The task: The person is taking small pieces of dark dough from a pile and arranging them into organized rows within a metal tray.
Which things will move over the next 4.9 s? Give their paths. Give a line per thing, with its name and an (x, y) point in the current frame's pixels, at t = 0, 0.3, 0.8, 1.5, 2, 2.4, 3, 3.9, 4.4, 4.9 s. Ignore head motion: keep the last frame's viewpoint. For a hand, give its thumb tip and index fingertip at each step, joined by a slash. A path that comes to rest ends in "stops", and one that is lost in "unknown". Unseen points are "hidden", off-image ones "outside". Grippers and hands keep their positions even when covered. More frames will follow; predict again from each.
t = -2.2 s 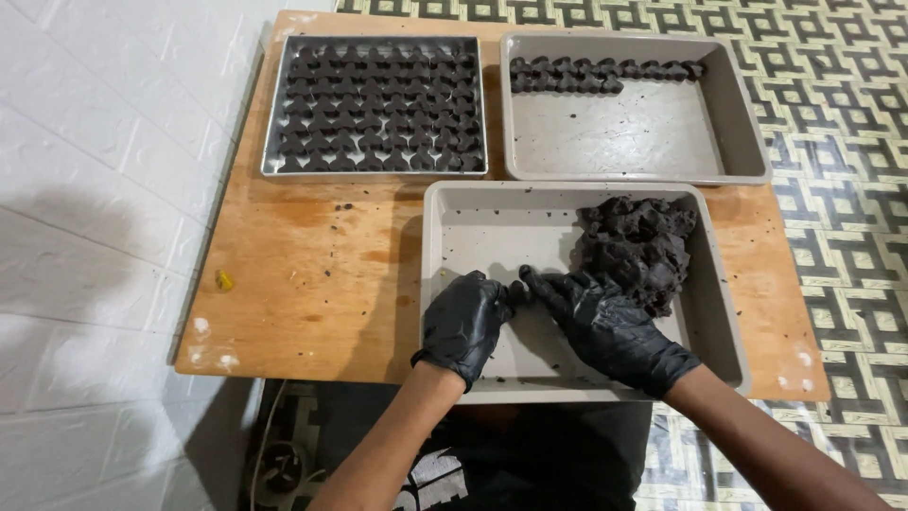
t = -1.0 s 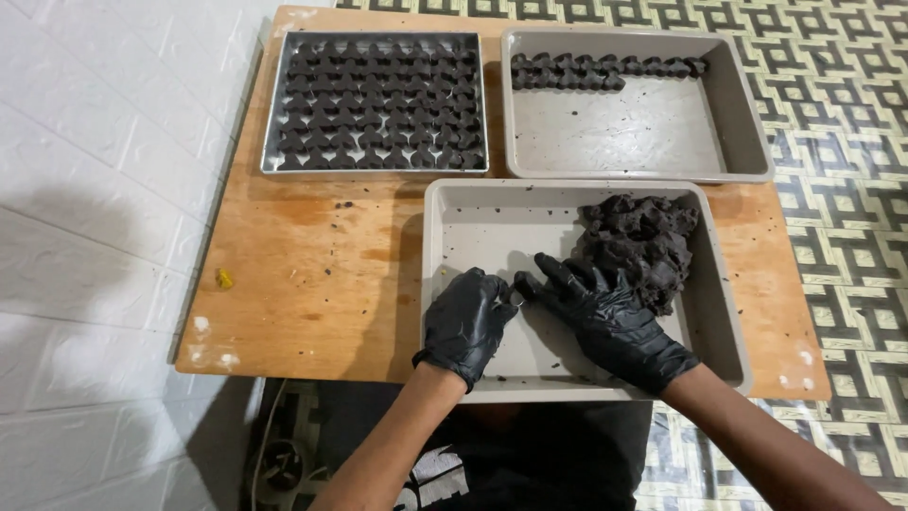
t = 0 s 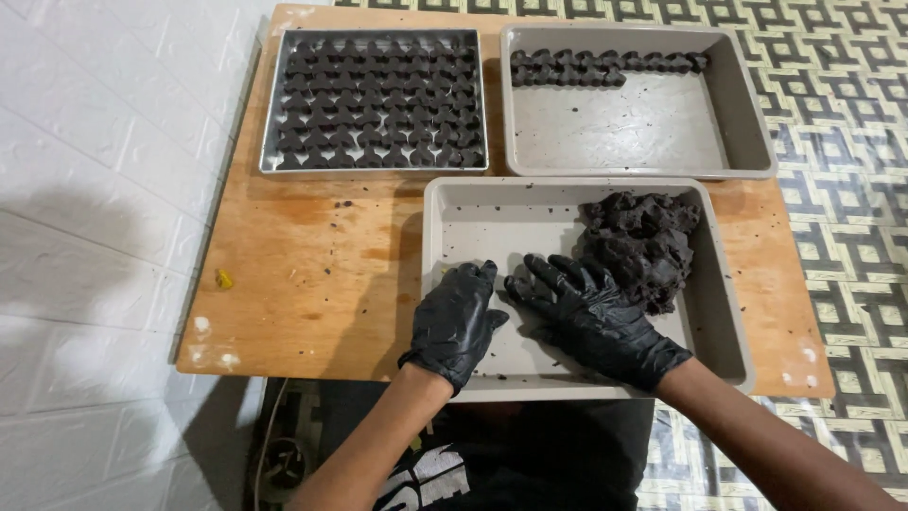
left hand: (509, 312)/(493, 263) (512, 311)/(495, 262) (512, 306)/(492, 258) (512, 303)/(491, 250) (504, 307)/(510, 261) (516, 299)/(512, 265) (518, 296)/(513, 284) (516, 303)/(504, 284) (514, 300)/(501, 274) (515, 292)/(504, 279)
right hand: (537, 339)/(515, 296) (537, 334)/(520, 284) (531, 329)/(514, 280) (507, 308)/(498, 271) (520, 311)/(520, 278) (544, 297)/(530, 278) (543, 317)/(523, 282) (535, 343)/(517, 291) (529, 335)/(518, 264) (530, 342)/(517, 272)

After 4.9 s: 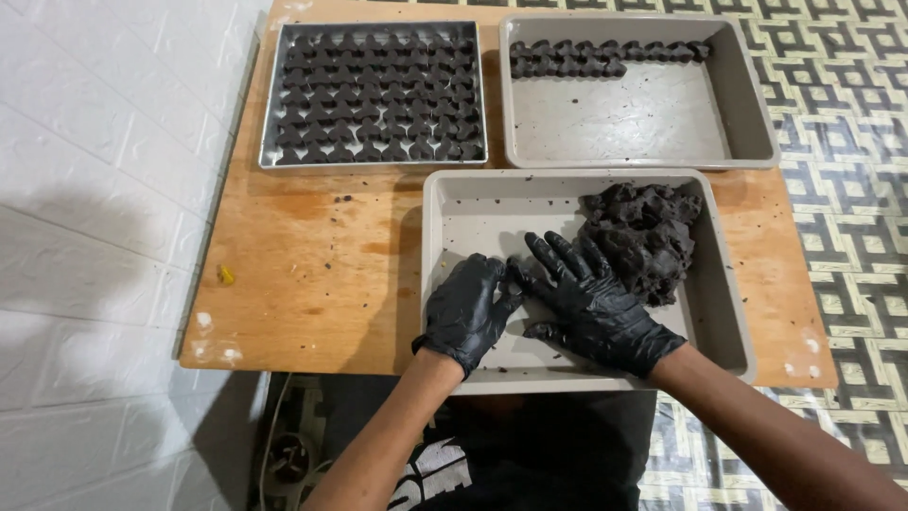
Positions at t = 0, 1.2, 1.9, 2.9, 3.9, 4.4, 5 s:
right hand: (530, 339)/(516, 269) (531, 314)/(521, 247) (524, 301)/(518, 276) (531, 298)/(522, 270) (531, 296)/(522, 275) (527, 297)/(516, 275) (524, 294)/(513, 263)

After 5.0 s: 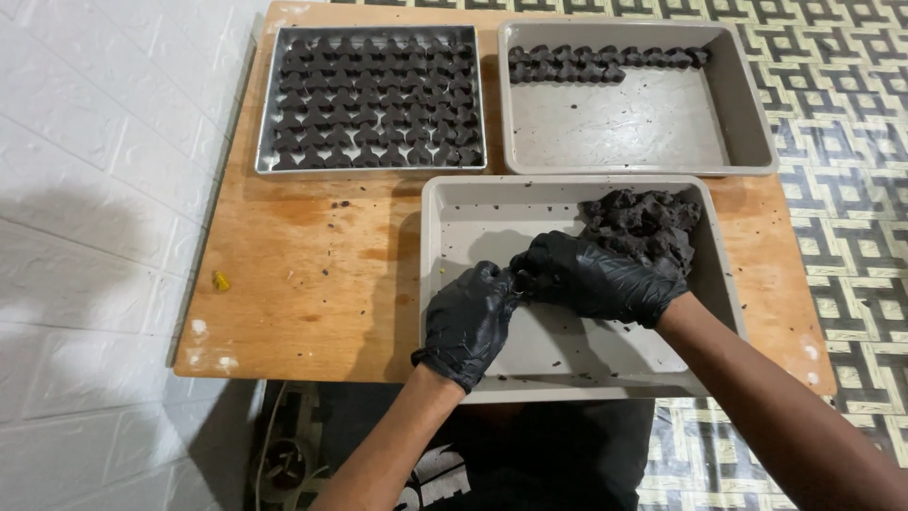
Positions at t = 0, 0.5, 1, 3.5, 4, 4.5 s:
small metal cookie cutter: (519, 291) (493, 256) (498, 260) hidden hidden (501, 238)
shaped dark dough piece: hidden (518, 291) (512, 286) (609, 68) (610, 74) (631, 72)
left hand: (512, 294)/(501, 264) (486, 255)/(481, 242) (496, 256)/(490, 245) unknown
right hand: (521, 300)/(509, 268) (514, 297)/(512, 267) (510, 304)/(508, 275) (623, 67)/(612, 48) (616, 67)/(618, 45) (617, 123)/(606, 90)

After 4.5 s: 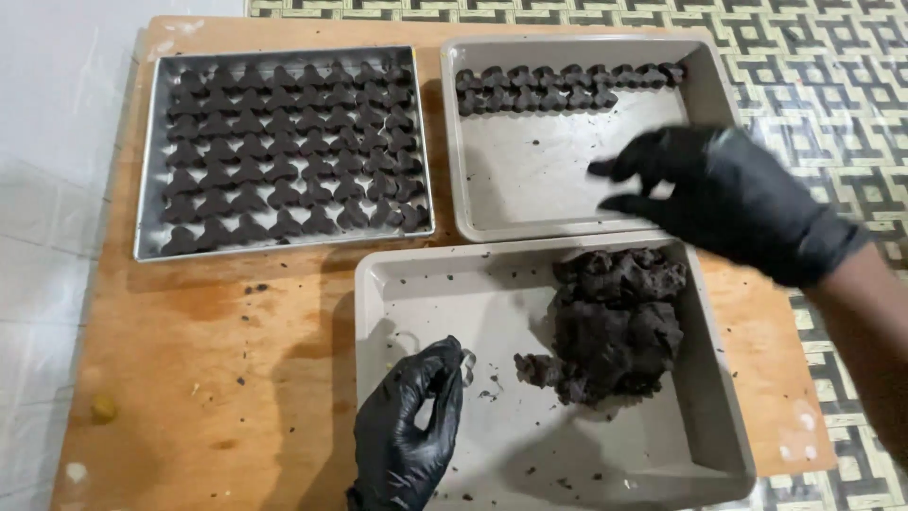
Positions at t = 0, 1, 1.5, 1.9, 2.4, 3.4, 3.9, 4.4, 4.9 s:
small metal cookie cutter: (467, 368) (456, 400) (462, 403) (464, 410) (478, 392) (472, 384) (472, 385) (481, 386) (484, 404)
small dark dough lump: (538, 370) (500, 381) hidden hidden hidden hidden hidden hidden (520, 412)
left hand: (454, 495)/(451, 470) (447, 404)/(442, 383) (453, 397)/(449, 377) (461, 406)/(456, 386) (478, 398)/(483, 379) (481, 404)/(467, 361) (484, 408)/(466, 361) (484, 406)/(473, 358) (488, 413)/(481, 387)
right hand: (601, 215)/(585, 173) (513, 397)/(488, 381) (519, 396)/(513, 380) (532, 414)/(512, 403) (561, 427)/(554, 399) (536, 421)/(523, 408) (561, 426)/(537, 396) (566, 443)/(550, 415) (510, 404)/(508, 370)

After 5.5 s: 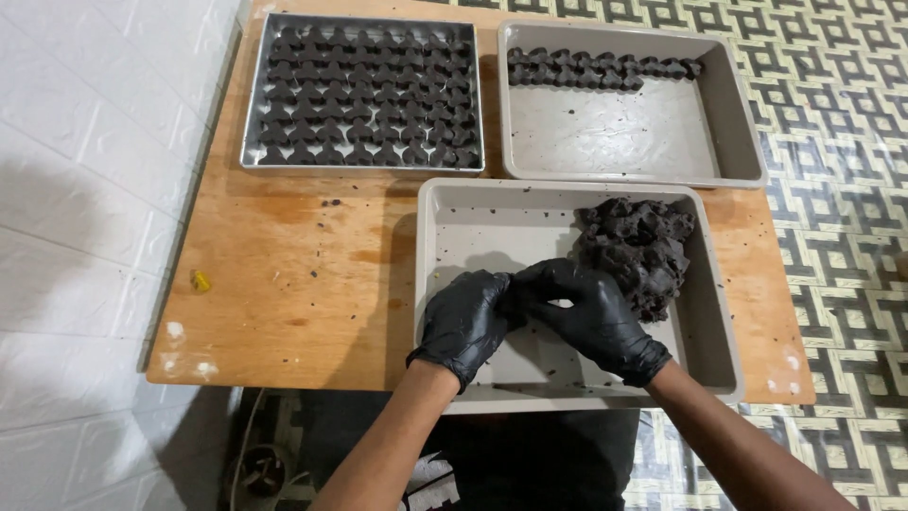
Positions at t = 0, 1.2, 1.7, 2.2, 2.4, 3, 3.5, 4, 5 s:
left hand: (512, 313)/(508, 283) (515, 311)/(516, 301) (512, 344)/(508, 324) (512, 346)/(504, 324) (525, 343)/(497, 303) (535, 350)/(507, 288) (512, 331)/(497, 292) (509, 313)/(505, 313) (506, 315)/(504, 312)
right hand: (506, 300)/(511, 282) (536, 288)/(533, 274) (523, 282)/(516, 265) (515, 288)/(506, 272) (522, 271)/(515, 257) (519, 314)/(524, 291) (519, 297)/(519, 275) (509, 292)/(510, 280) (505, 309)/(514, 282)

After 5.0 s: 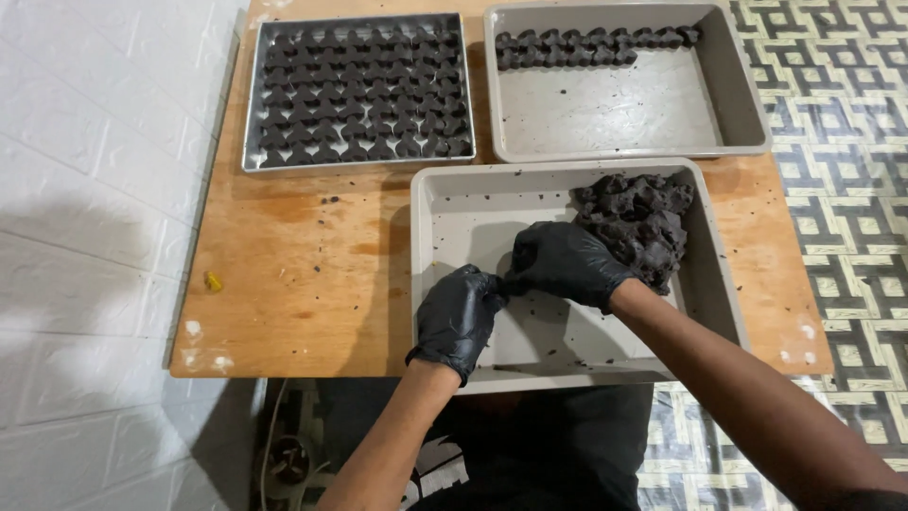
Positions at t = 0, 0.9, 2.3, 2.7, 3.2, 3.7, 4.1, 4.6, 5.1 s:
left hand: (505, 296)/(503, 294) (505, 296)/(493, 256) (507, 329)/(485, 279) (501, 332)/(486, 283) (495, 315)/(482, 284) (491, 293)/(478, 274) (495, 318)/(480, 273) (492, 323)/(493, 278) (508, 313)/(491, 266)
right hand: (503, 291)/(511, 264) (511, 276)/(518, 251) (517, 301)/(523, 280) (535, 292)/(540, 275) (543, 317)/(531, 270) (536, 275)/(498, 269) (524, 295)/(519, 268) (531, 317)/(531, 279) (572, 276)/(541, 268)

